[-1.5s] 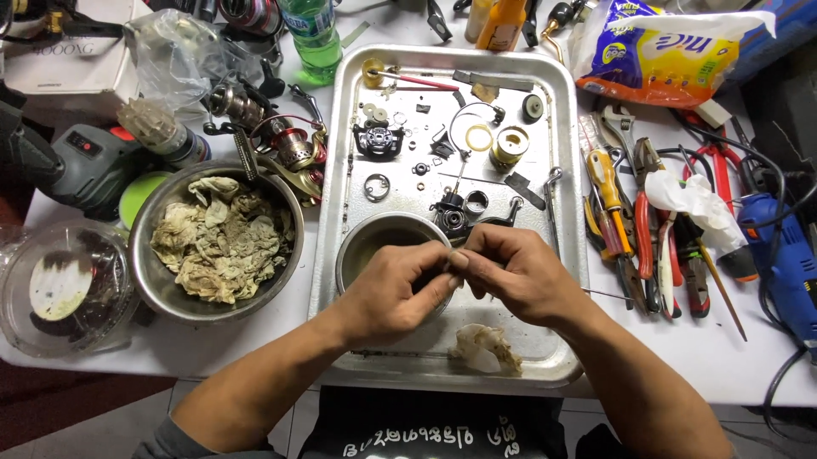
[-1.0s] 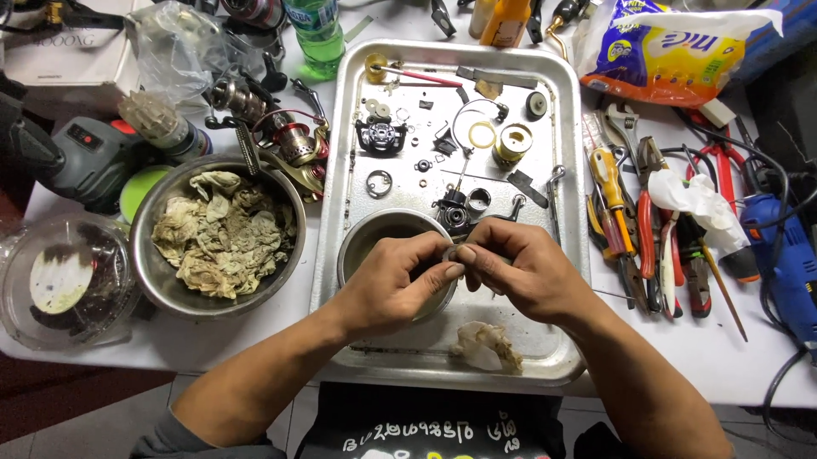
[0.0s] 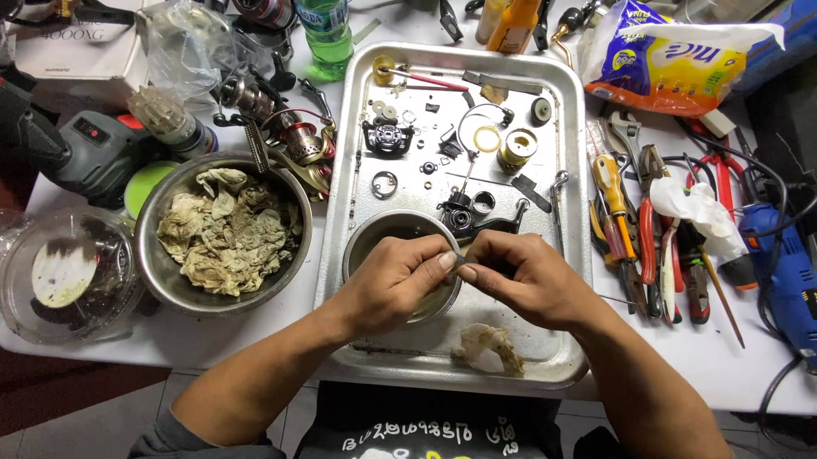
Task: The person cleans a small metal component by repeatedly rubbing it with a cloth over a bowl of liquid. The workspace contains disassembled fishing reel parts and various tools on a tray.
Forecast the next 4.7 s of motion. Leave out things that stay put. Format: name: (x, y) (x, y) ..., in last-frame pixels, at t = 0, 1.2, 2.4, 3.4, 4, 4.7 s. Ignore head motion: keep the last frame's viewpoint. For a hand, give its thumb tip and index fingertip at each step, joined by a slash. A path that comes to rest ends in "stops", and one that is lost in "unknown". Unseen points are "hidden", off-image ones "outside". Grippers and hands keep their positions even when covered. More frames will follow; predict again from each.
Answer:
small grey-green abrasive cloth: (467, 263) (466, 279) (484, 252) stops
left hand: (448, 254)/(449, 281) (456, 263)/(450, 289) (468, 263)/(470, 279) (460, 261)/(470, 270) (466, 264)/(475, 272) (470, 268)/(477, 276)
right hand: (462, 269)/(472, 281) (460, 289)/(475, 304) (464, 256)/(470, 252) (474, 252)/(478, 243) (471, 251)/(473, 242) (462, 257)/(464, 250)

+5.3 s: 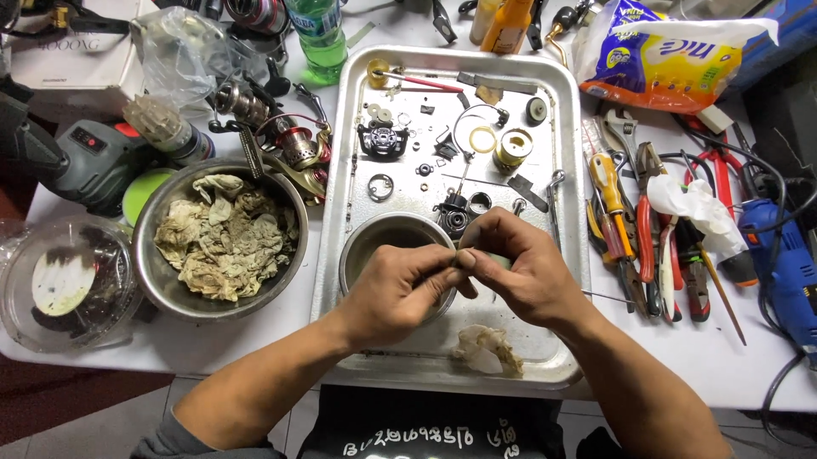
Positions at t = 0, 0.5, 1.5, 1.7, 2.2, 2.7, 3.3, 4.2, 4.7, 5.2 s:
small round metal gear: (456, 264) (448, 248) (456, 257) (456, 270) (451, 267) stops
small grey-green abrasive cloth: (481, 255) (476, 247) (474, 252) (473, 257) (464, 260) stops
left hand: (468, 268)/(476, 278) (449, 246)/(460, 262) (461, 271)/(462, 281) (461, 279)/(460, 295) (454, 274)/(453, 291) (458, 277)/(454, 290) (454, 275)/(444, 295) (457, 280)/(450, 295) (454, 276)/(450, 289) (459, 275)/(458, 287)
right hand: (459, 256)/(456, 248) (467, 253)/(465, 246) (469, 257)/(470, 264) (461, 257)/(467, 265) (465, 267)/(479, 280) (462, 264)/(478, 280) (461, 261)/(476, 282) (460, 254)/(467, 280) stops

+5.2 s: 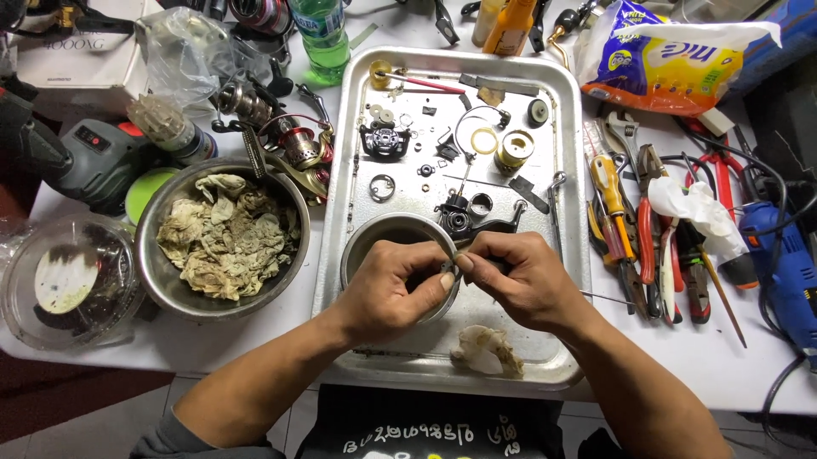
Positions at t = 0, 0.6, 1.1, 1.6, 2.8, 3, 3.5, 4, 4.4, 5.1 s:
small grey-green abrasive cloth: (458, 258) (457, 257) (482, 234) (456, 255) stops
left hand: (459, 274)/(458, 286) (461, 274)/(453, 290) (446, 265)/(441, 281) (454, 271)/(445, 286) (455, 268)/(450, 284) (460, 274)/(449, 289) (452, 273)/(444, 289) stops
right hand: (459, 255)/(468, 281) (456, 255)/(467, 284) (487, 239)/(493, 272) (456, 251)/(460, 277) (458, 258)/(469, 283) (457, 259)/(469, 285) (455, 259)/(468, 284) (454, 260)/(467, 290) stops

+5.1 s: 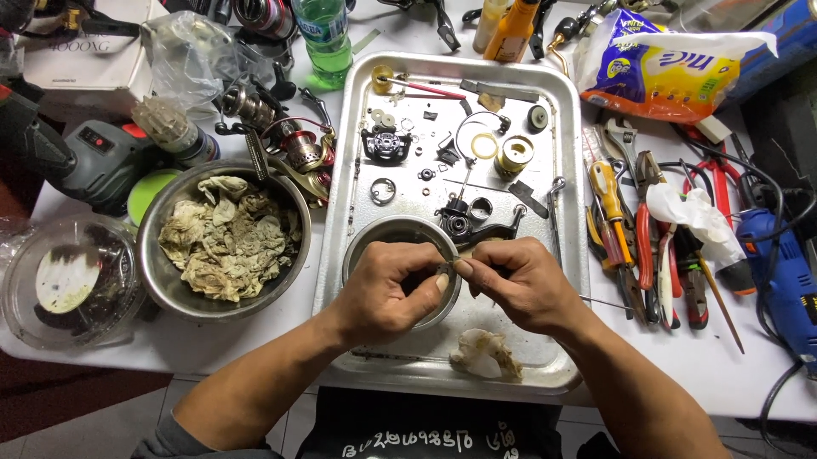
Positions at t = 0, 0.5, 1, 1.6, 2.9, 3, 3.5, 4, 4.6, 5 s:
small round metal gear: (446, 270) (450, 273) (449, 268) (456, 260) (456, 298) stops
small grey-green abrasive cloth: (457, 261) (456, 262) (473, 242) (465, 248) (455, 288) (454, 286) (455, 284) (454, 282) (456, 278) (447, 283)
left hand: (453, 276)/(440, 290) (455, 280)/(447, 295) (448, 278)/(442, 287) (451, 266)/(451, 283) (456, 304)/(427, 320) (456, 303)/(427, 319) (455, 301)/(425, 320) (452, 299)/(422, 315) (450, 297)/(423, 314) (451, 298)/(429, 318)
right hand: (458, 265)/(472, 297) (455, 263)/(471, 294) (479, 244)/(481, 276) (468, 252)/(469, 275) (458, 287)/(467, 293) (456, 280)/(469, 292) (456, 281)/(473, 303) (457, 278)/(478, 296) (460, 277)/(492, 295) (448, 281)/(483, 297)

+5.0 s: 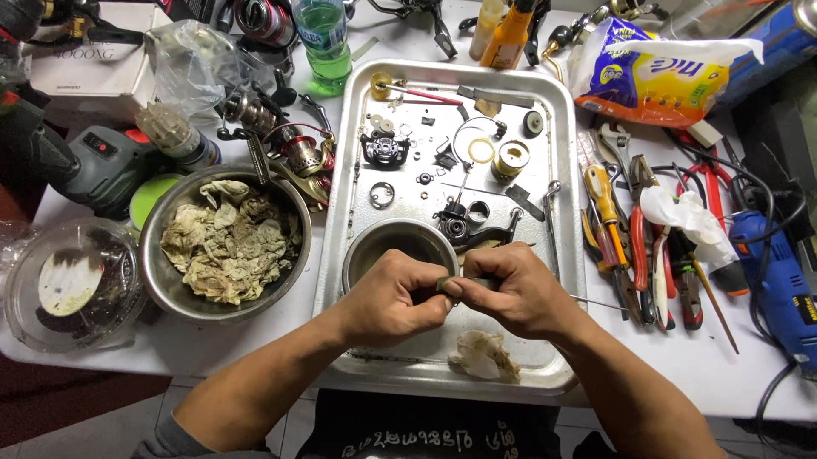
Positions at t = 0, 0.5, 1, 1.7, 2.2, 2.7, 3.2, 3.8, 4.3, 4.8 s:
small round metal gear: (451, 296) (451, 291) (437, 268) (458, 282) (453, 285) (452, 289) (450, 290) (450, 292) (450, 292) (442, 272)
small grey-green abrasive cloth: (446, 284) (451, 279) (474, 256) (459, 267) (452, 272) (450, 274) (455, 280) (456, 281) (455, 281) (472, 260)
left hand: (449, 298)/(428, 319) (451, 297)/(427, 317) (444, 272)/(423, 294) (464, 292)/(442, 307) (457, 286)/(438, 314) (457, 290)/(438, 315) (450, 295)/(431, 316) (447, 296)/(425, 317) (452, 298)/(428, 319) (444, 280)/(415, 299)
right hand: (447, 282)/(481, 298) (452, 278)/(478, 298) (478, 258)/(484, 283) (464, 266)/(461, 284) (453, 272)/(472, 299) (450, 275)/(471, 308) (451, 279)/(470, 312) (454, 281)/(472, 316) (452, 282)/(473, 318) (477, 246)/(471, 280)

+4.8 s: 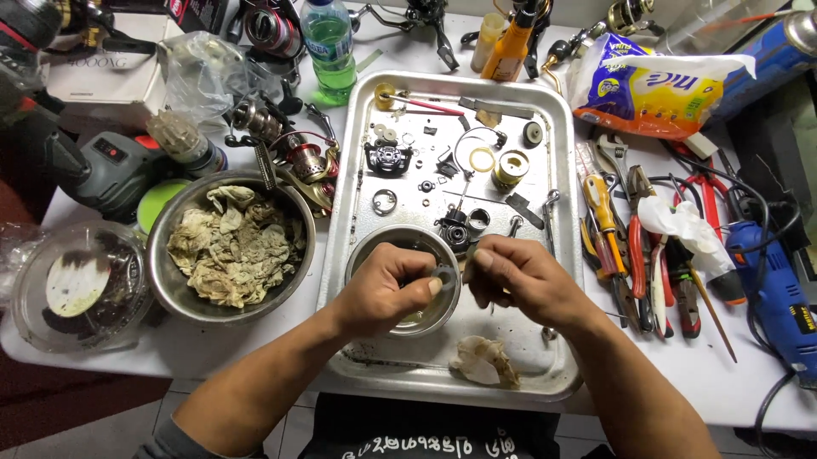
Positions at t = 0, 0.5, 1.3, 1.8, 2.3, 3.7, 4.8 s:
small round metal gear: (443, 277) (441, 263) (454, 211) (454, 236) (455, 236) (453, 242) (451, 244)
small grey-green abrasive cloth: (472, 265) (468, 244) (483, 195) (465, 229) (464, 232) (462, 236) (461, 244)
left hand: (446, 285)/(417, 303) (439, 270)/(420, 290) (451, 215)/(456, 229) (455, 244)/(450, 258) (457, 243)/(447, 259) (453, 246)/(442, 264) (450, 254)/(440, 271)
right hand: (478, 252)/(472, 284) (472, 246)/(460, 262) (466, 202)/(463, 210) (467, 223)/(465, 250) (458, 230)/(453, 247) (458, 233)/(461, 250) (462, 238)/(462, 259)

